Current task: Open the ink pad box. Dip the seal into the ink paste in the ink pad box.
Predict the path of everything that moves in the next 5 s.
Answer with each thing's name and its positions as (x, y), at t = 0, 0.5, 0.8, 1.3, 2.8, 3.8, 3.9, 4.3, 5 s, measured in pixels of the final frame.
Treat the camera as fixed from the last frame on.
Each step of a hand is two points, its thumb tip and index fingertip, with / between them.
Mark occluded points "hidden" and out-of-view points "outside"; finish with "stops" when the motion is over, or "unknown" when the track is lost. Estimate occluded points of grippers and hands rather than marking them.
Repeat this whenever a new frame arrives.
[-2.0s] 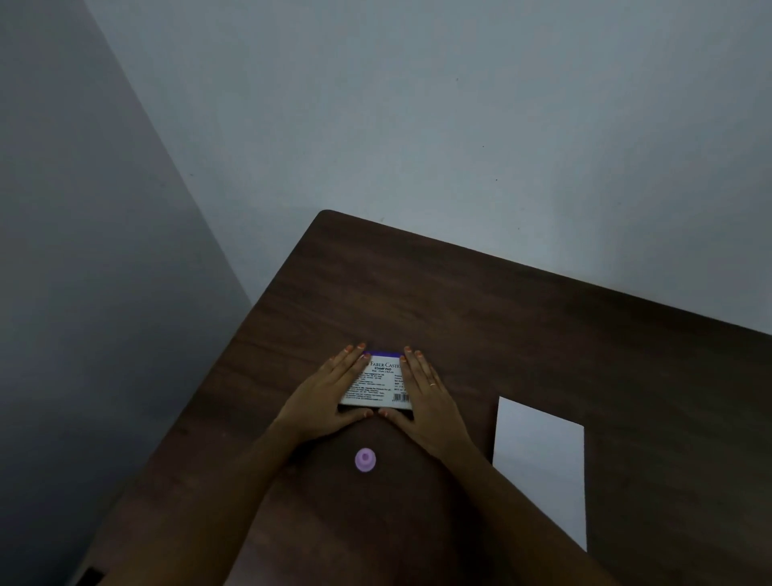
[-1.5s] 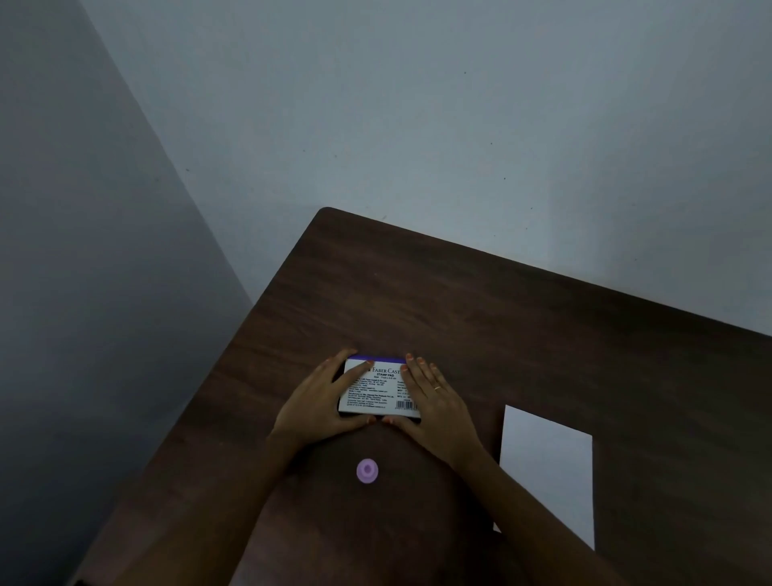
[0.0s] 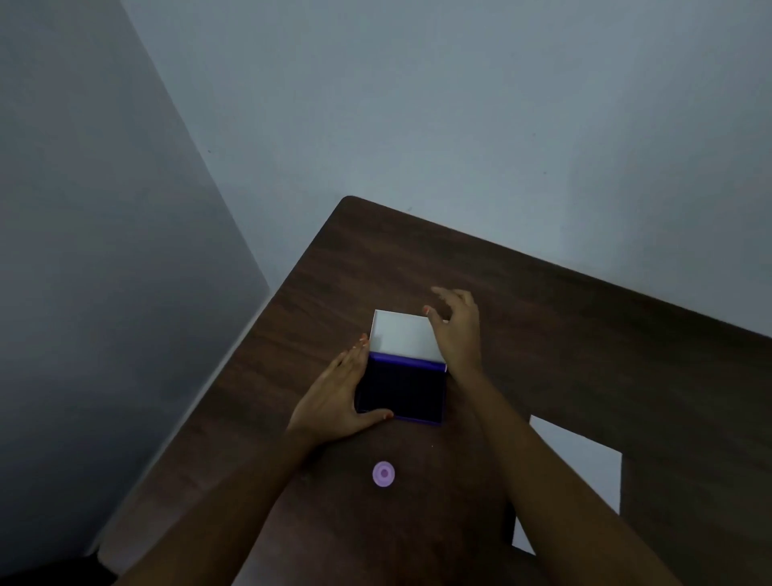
small lilac seal stamp: (384, 474) (384, 474) (383, 472) (415, 462) (440, 409) (387, 379) (385, 379) (388, 379) (513, 377)
round seal cap with yellow smiley: hidden hidden hidden (399, 447) (389, 472) stops
left hand: (393, 409)/(369, 333) (358, 383)/(324, 343) (351, 424)/(339, 386) (394, 488)/(400, 462) (376, 412)/(364, 374) (385, 412)/(365, 358) (385, 413)/(365, 358) (386, 413)/(364, 357) (375, 383)/(355, 344)
right hand: (428, 308)/(432, 289) (370, 445)/(371, 417) (378, 472)/(364, 448) (397, 470)/(401, 457) (439, 408)/(438, 403) (383, 378)/(383, 371) (383, 379)/(381, 373) (385, 379)/(385, 366) (513, 391)/(495, 376)

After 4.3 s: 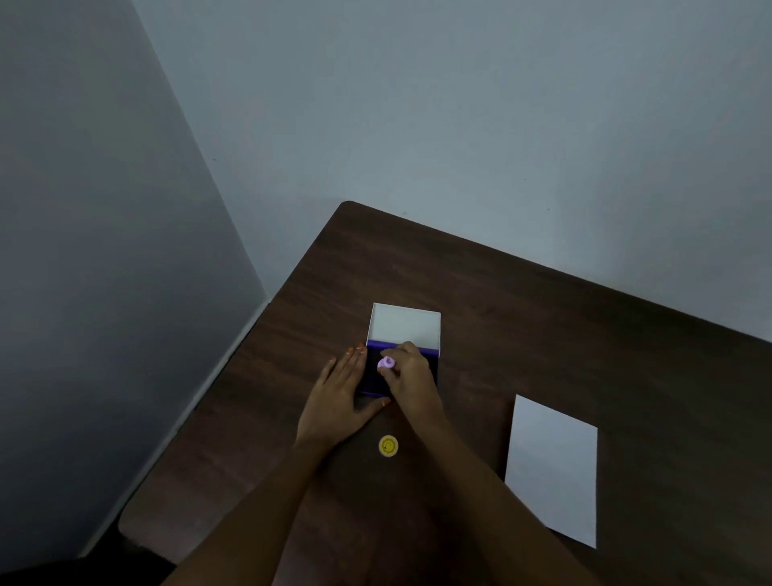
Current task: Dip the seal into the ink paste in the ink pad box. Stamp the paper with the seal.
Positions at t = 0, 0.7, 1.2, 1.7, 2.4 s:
small lilac seal stamp: (386, 364) (503, 354) (617, 394) (667, 428) (593, 427)
left hand: (385, 394)/(364, 344) (375, 364)/(356, 331) (582, 450)/(583, 404) (595, 485)/(569, 409) (594, 489)/(573, 409)
right hand: (384, 362)/(383, 352) (499, 362)/(483, 351) (621, 402)/(603, 389) (677, 435)/(673, 429) (591, 427)/(590, 423)

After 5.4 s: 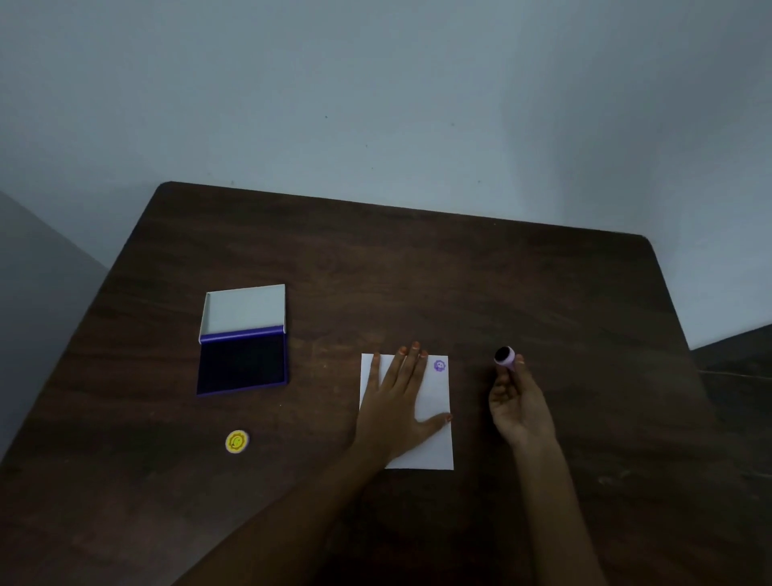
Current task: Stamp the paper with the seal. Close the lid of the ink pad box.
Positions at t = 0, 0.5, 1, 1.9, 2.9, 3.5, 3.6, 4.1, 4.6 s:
purple ink pad box with white lid: (244, 338) (244, 338) (244, 338) (244, 338) (244, 338) (244, 338) (246, 337) (245, 336) (237, 361)
small lilac seal stamp: (505, 358) (432, 359) (272, 417) (247, 406) (243, 422) stops
round seal cap with yellow smiley: (238, 441) (238, 441) (235, 441) (231, 420) hidden hidden hidden hidden hidden
left hand: (450, 414)/(421, 346) (384, 369)/(378, 338) (247, 439)/(230, 397) (220, 424)/(235, 414) (158, 414)/(174, 401) (171, 349)/(169, 333) (181, 318)/(174, 305) (160, 285)/(185, 290) (167, 355)/(174, 338)
right hand: (510, 361)/(506, 364) (433, 360)/(424, 360) (263, 417)/(261, 414) (233, 414)/(237, 404) (231, 425)/(231, 412) (258, 337)/(274, 318) (268, 308)/(296, 292) (266, 283)/(295, 274) (276, 365)/(260, 325)

